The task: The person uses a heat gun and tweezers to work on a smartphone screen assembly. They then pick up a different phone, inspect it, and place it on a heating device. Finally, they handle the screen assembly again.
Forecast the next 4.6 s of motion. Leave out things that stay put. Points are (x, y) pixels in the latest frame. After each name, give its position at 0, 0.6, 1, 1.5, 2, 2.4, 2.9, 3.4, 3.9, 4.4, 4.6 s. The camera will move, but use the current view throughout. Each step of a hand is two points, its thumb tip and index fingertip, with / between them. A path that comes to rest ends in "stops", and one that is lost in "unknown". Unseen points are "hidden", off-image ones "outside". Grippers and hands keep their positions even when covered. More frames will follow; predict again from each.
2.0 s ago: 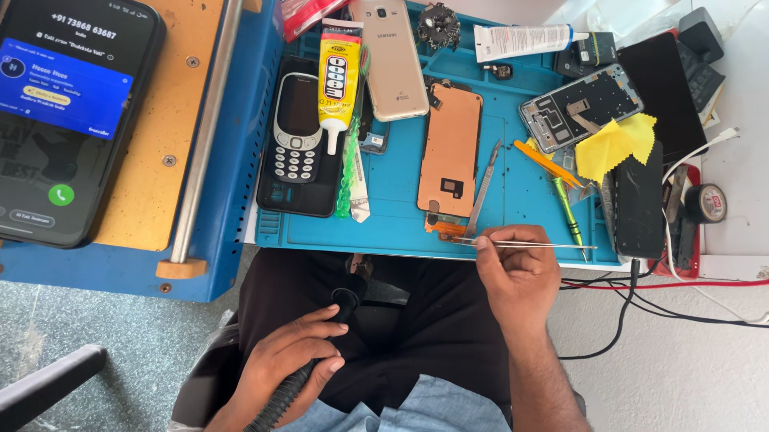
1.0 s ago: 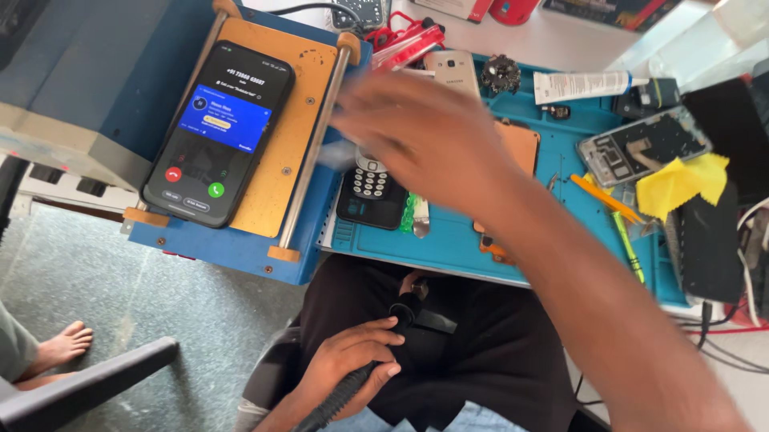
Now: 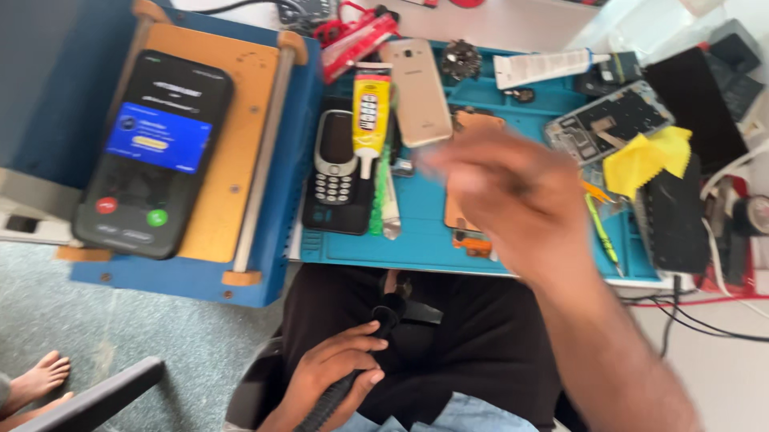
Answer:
long metal tweezers: (408, 201) (575, 267) (568, 269) (550, 284) (545, 283) (546, 284) (547, 283) (547, 281) (549, 283) stops
right hand: (465, 182)/(444, 163) (562, 261)/(552, 263) (529, 263)/(536, 254) (515, 280)/(514, 273) (511, 278)/(509, 271) (512, 276)/(510, 271) (513, 277)/(512, 270) (513, 275)/(511, 270) (515, 275)/(515, 269) stops

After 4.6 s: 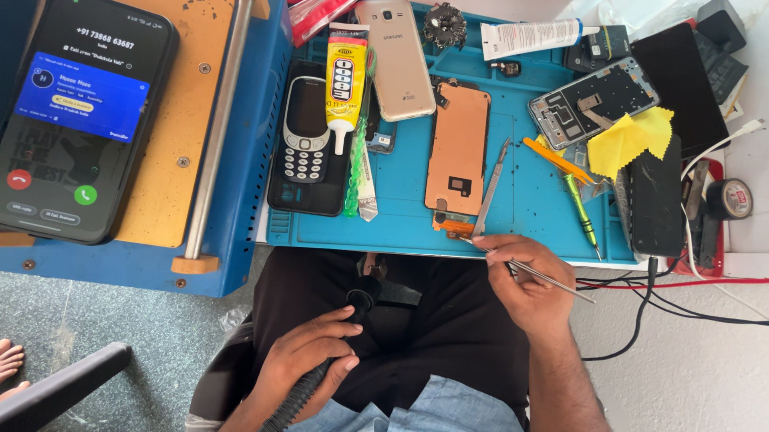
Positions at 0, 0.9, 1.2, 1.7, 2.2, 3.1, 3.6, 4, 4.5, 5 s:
black heat gun with ribbed hose: (339, 331) (338, 329) (338, 330) (338, 331) (337, 330) (338, 329) (338, 330) (338, 329) (338, 329) (353, 379)
long metal tweezers: (527, 269) (525, 269) (525, 270) (531, 268) (527, 269) (527, 270) (526, 271) (527, 271) (528, 270) (544, 261)
left hand: (359, 359)/(348, 356) (358, 361)/(348, 355) (358, 360)/(348, 357) (358, 360)/(348, 356) (358, 360)/(348, 355) (358, 361)/(348, 356) (359, 360)/(348, 355) (359, 360)/(348, 355) (358, 361)/(348, 356) (336, 423)/(331, 421)
right hand: (494, 262)/(495, 257) (491, 261)/(491, 258) (490, 261)/(491, 258) (496, 260)/(498, 257) (492, 259)/(493, 256) (492, 262)/(494, 258) (492, 261)/(491, 258) (492, 261)/(493, 258) (495, 261)/(495, 258) (510, 252)/(520, 245)

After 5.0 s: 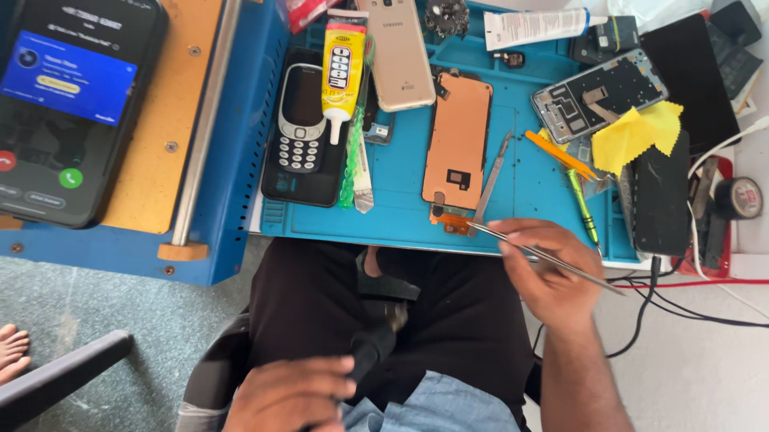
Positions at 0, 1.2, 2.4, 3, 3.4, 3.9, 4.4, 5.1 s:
black heat gun with ribbed hose: (348, 372) (326, 362) (320, 360) (319, 358) (318, 360) (318, 360) (320, 357) (363, 320)
long metal tweezers: (544, 257) (513, 249) (510, 249) (510, 249) (511, 249) (512, 250) stops
left hand: (330, 415)/(326, 413) (260, 430)/outside (256, 431)/(245, 429) (257, 427)/(244, 430) (255, 428)/(242, 431) outside/(245, 430) (254, 431)/(241, 426) (307, 399)/(302, 369)
right hand: (510, 247)/(520, 240) (476, 246)/(477, 238) (476, 245)/(475, 239) (476, 244)/(475, 238) (475, 244)/(476, 238) (475, 246)/(476, 240) (479, 244)/(478, 240) (477, 250)/(475, 244)

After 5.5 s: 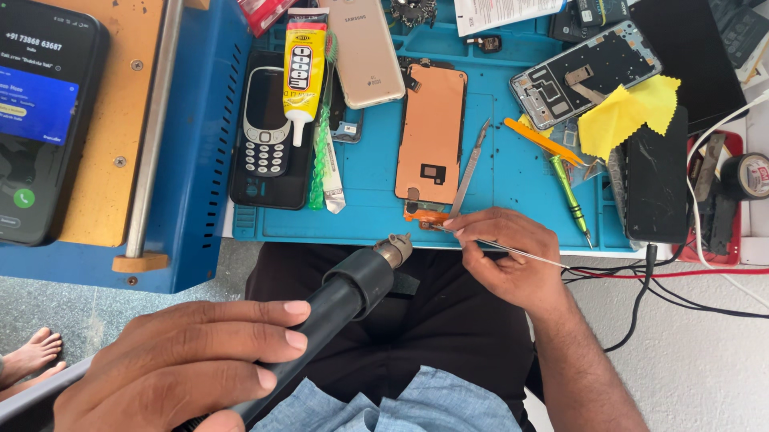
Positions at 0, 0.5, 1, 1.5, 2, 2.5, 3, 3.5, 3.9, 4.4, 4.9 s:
black heat gun with ribbed hose: (317, 322) (333, 309) (353, 294) (356, 290) (359, 285) (361, 281) (361, 283) (366, 284) (362, 283) (367, 284) (370, 285)
left hand: (245, 404)/(255, 375) (306, 352)/(295, 354) (346, 315)/(333, 314) (346, 307)/(330, 314) (350, 294)/(330, 301) (354, 283)/(334, 293) (357, 291)/(331, 300) (368, 286)/(342, 304) (364, 286)/(338, 304) (366, 292)/(344, 302) (370, 284)/(352, 294)

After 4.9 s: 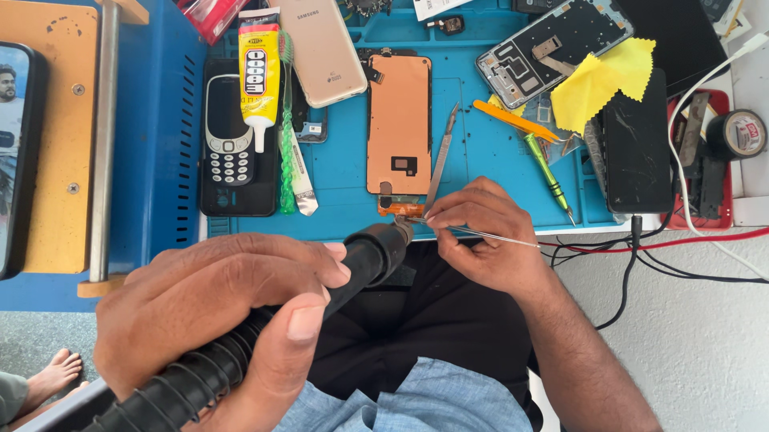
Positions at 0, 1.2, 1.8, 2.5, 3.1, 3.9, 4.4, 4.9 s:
black heat gun with ribbed hose: (327, 288) (318, 277) (316, 269) (314, 273) (314, 273) (314, 271) (314, 276) (312, 280)
left hand: (324, 287)/(312, 298) (305, 262)/(293, 274) (307, 253)/(296, 266) (301, 251)/(298, 256) (298, 258)/(294, 258) (303, 253)/(297, 254) (291, 255)/(286, 259) (294, 260)/(282, 269)

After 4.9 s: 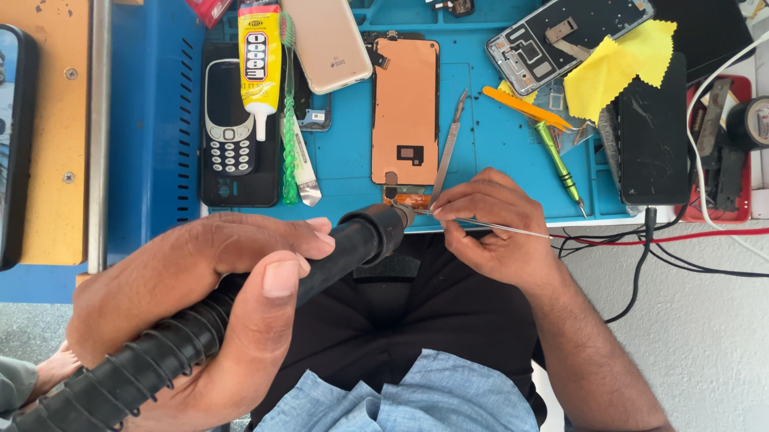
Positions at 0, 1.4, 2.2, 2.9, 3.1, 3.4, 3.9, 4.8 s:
left hand: (294, 252)/(282, 261) (288, 251)/(285, 255) (287, 256)/(281, 260) (291, 256)/(286, 264) (287, 261)/(282, 264) (289, 252)/(280, 265) (292, 261)/(280, 274) (286, 262)/(277, 277)

